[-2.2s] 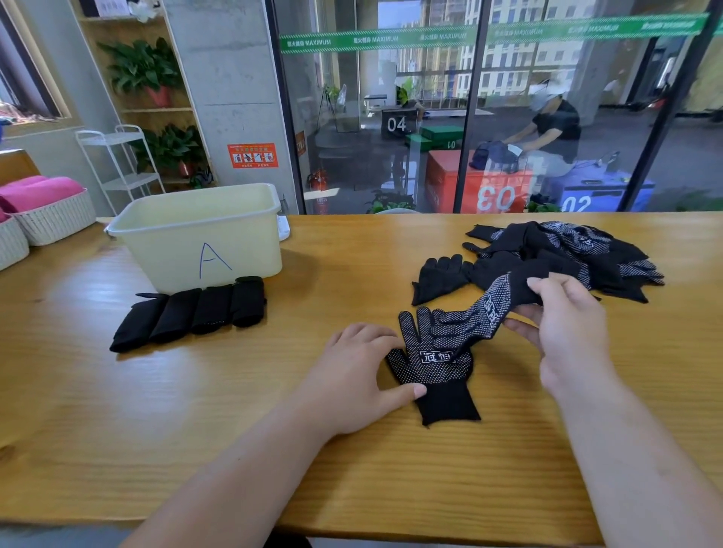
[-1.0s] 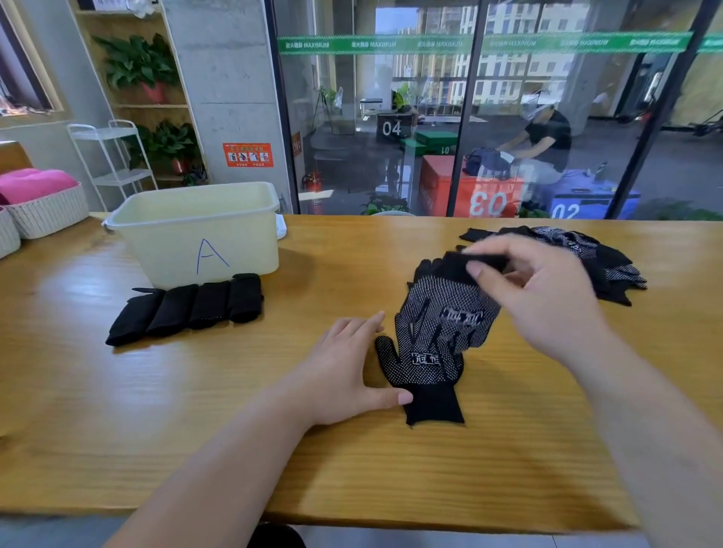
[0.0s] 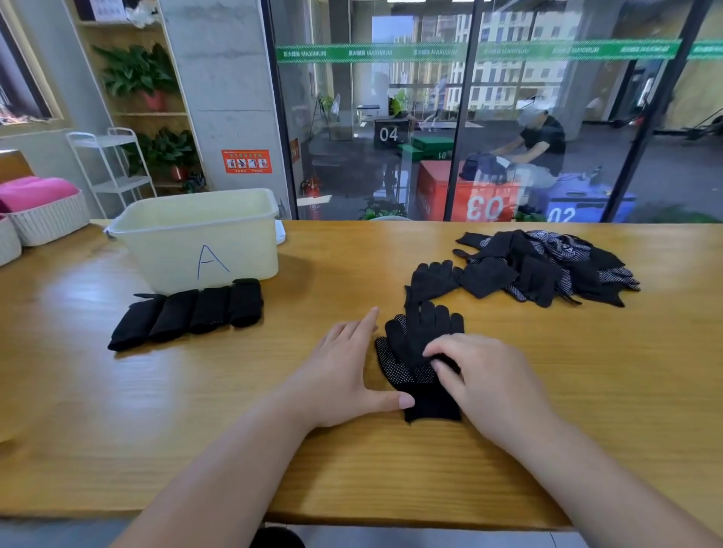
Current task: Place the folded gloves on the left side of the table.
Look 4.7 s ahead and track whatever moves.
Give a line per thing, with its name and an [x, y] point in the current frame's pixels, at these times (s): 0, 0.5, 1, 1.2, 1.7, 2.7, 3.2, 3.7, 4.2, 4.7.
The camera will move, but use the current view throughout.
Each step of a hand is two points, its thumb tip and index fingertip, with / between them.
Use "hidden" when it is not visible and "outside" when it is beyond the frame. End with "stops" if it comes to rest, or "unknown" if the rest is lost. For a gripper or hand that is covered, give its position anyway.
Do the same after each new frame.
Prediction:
black dotted work glove: [429, 337] [420, 358] [425, 361] [426, 362] [415, 364] [415, 364] [415, 364] [415, 364] [415, 364] [415, 357]
left hand: [415, 402]/[377, 305] [416, 408]/[379, 303] [417, 407]/[379, 304] [415, 406]/[387, 308] [411, 406]/[409, 365] [393, 349]/[376, 354] [376, 332]/[370, 336] [391, 364]/[385, 337] [408, 403]/[405, 368] [409, 411]/[403, 394]
right hand: [434, 357]/[424, 351] [440, 395]/[428, 384] [444, 405]/[434, 393] [432, 408]/[428, 398] [431, 407]/[429, 407] [381, 335]/[400, 307] [367, 350]/[387, 314] [413, 373]/[413, 328] [429, 394]/[422, 360] [430, 412]/[432, 398]

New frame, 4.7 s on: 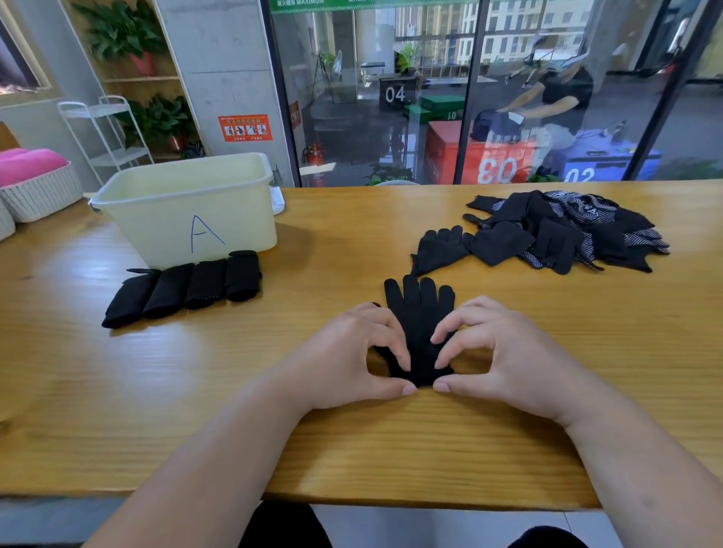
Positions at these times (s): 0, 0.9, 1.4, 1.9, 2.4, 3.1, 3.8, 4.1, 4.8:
black dotted work glove: [420, 345] [417, 334] [415, 331] [416, 330] [414, 325] [414, 327] [412, 324] [409, 321] [423, 318]
black dotted work glove: [420, 334] [416, 324] [414, 322] [416, 321] [414, 318] [414, 323] [412, 319] [409, 319] [423, 315]
left hand: [415, 387]/[409, 370] [405, 364]/[402, 356] [402, 341]/[402, 328] [398, 333]/[392, 322] [395, 334]/[399, 335] [392, 322]/[395, 312] [398, 333]/[393, 315] [385, 322]/[391, 296] [414, 330]/[417, 301]
right hand: [437, 388]/[440, 373] [437, 365]/[442, 358] [435, 340]/[433, 330] [433, 336]/[442, 323] [436, 334]/[433, 334] [439, 323]/[436, 295] [437, 331]/[426, 312] [439, 326]/[432, 291] [450, 308]/[437, 288]

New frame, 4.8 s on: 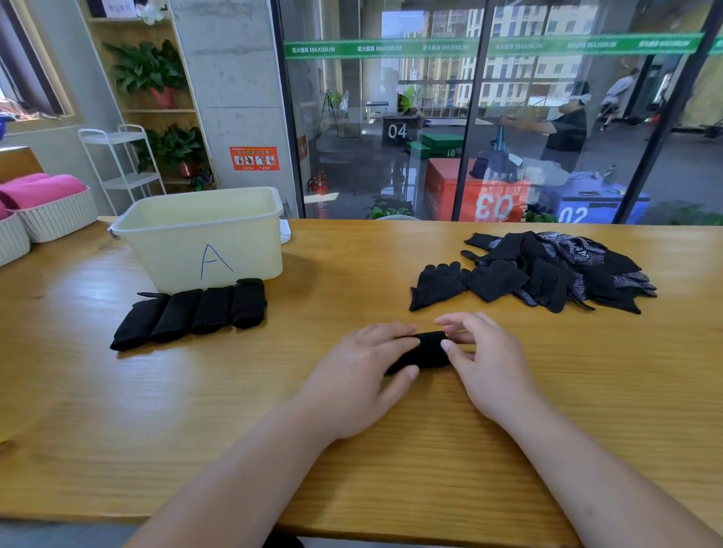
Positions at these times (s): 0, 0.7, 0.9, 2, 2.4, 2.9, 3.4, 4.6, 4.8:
black dotted work glove: [423, 351] [414, 351] [397, 352] [287, 293] [276, 294] stops
black dotted work glove: [423, 349] [414, 350] [397, 351] [286, 290] [275, 292] stops
black dotted work glove: [438, 285] [438, 285] [438, 285] [438, 285] [438, 285] [438, 285] [438, 285] [439, 301] [438, 303]
left hand: [413, 363]/[417, 335] [408, 375]/[412, 333] [385, 354]/[390, 327] [249, 319]/[243, 293] [246, 318]/[242, 294] [285, 323]/[279, 299] [416, 315]/[406, 287] [407, 311]/[418, 284] [401, 307]/[413, 282]
right hand: [448, 343]/[436, 323] [427, 375]/[417, 329] [421, 367]/[402, 333] [280, 310]/[291, 285] [266, 310]/[277, 282] [331, 311]/[337, 281] [438, 312]/[443, 287] [432, 322]/[445, 318] [450, 318]/[450, 323]

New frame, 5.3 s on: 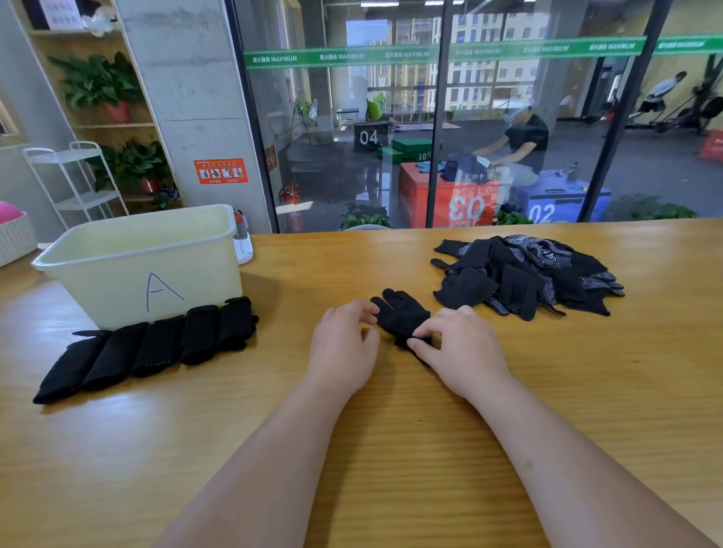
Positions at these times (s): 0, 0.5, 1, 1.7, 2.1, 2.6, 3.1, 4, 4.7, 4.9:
black dotted work glove: [404, 319] [428, 327] [436, 323] [436, 333] [427, 327] [433, 278] [421, 349] [425, 367] stops
black dotted work glove: [465, 288] [465, 288] [465, 288] [465, 288] [465, 288] [465, 288] [465, 288] [465, 288] [440, 311] [431, 320]
left hand: [365, 327]/[378, 306] [365, 318]/[373, 301] [377, 329]/[389, 314] [380, 335]/[392, 315] [369, 324]/[381, 307] [346, 307]/[356, 295] [364, 320]/[373, 307] [402, 338]/[400, 326] [406, 315]/[413, 314] [406, 313]/[414, 323]
right hand: [409, 335]/[412, 336] [455, 310]/[459, 311] [448, 335]/[458, 320] [434, 345]/[448, 311] [432, 341]/[434, 341] [448, 207]/[441, 212] [418, 368]/[423, 368] [468, 325]/[477, 317] [445, 311]/[440, 316] [412, 343]/[399, 339]

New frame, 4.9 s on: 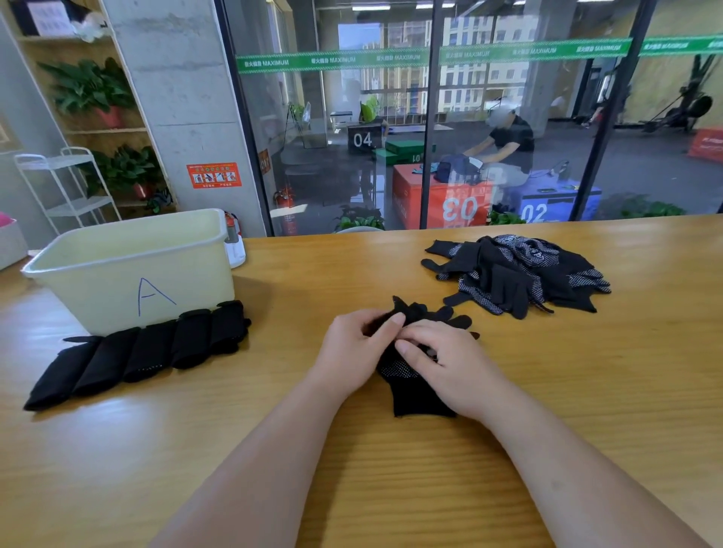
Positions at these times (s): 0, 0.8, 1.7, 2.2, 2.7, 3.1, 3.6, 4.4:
black dotted work glove: [413, 375] [413, 375] [413, 375] [413, 375] [413, 375] [413, 375] [413, 375] [400, 363]
black dotted work glove: [420, 320] [317, 279] [317, 364] [314, 369] [314, 369] [314, 369] [314, 369] [308, 368]
left hand: [395, 314]/[404, 323] [339, 301]/[344, 295] [330, 365]/[325, 323] [356, 371]/[344, 332] [357, 357]/[335, 320] [344, 373]/[340, 332] [315, 362]/[319, 349] [322, 375]/[317, 375]
right hand: [400, 343]/[388, 339] [399, 371]/[398, 350] [399, 369]/[395, 354] [390, 374]/[395, 331] [374, 346]/[392, 313] [384, 372]/[391, 333] [404, 373]/[391, 368] [403, 369]/[394, 366]

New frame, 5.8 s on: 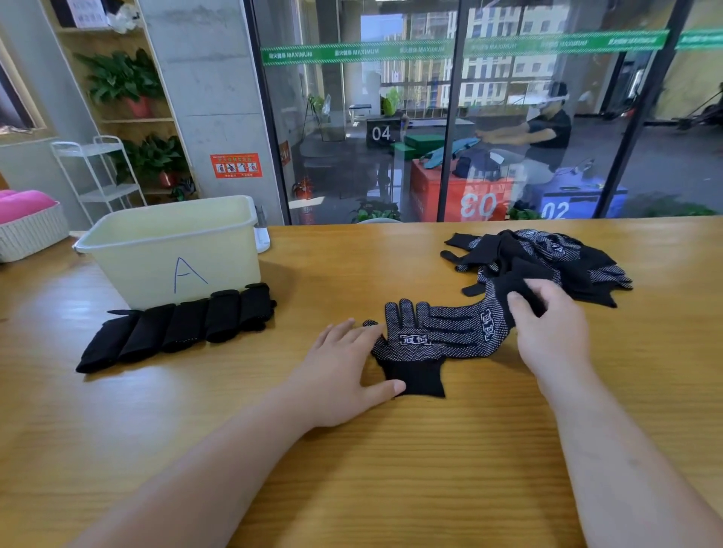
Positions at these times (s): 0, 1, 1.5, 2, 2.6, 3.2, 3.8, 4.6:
black dotted work glove: [480, 322] [405, 239] [390, 316] [389, 328] [387, 342] stops
left hand: [401, 379]/[384, 319] [381, 378]/[360, 313] [380, 373]/[357, 312] [383, 383]/[353, 307] [384, 384]/[352, 303] [384, 385]/[364, 332] [385, 388]/[352, 326] [379, 369]/[347, 305]
right hand: [514, 293]/[513, 284] [418, 220]/[409, 210] [404, 333]/[400, 328] [404, 351]/[398, 344] [401, 376]/[392, 374] [401, 365]/[399, 371] [362, 315]/[376, 291] [351, 334]/[370, 303]

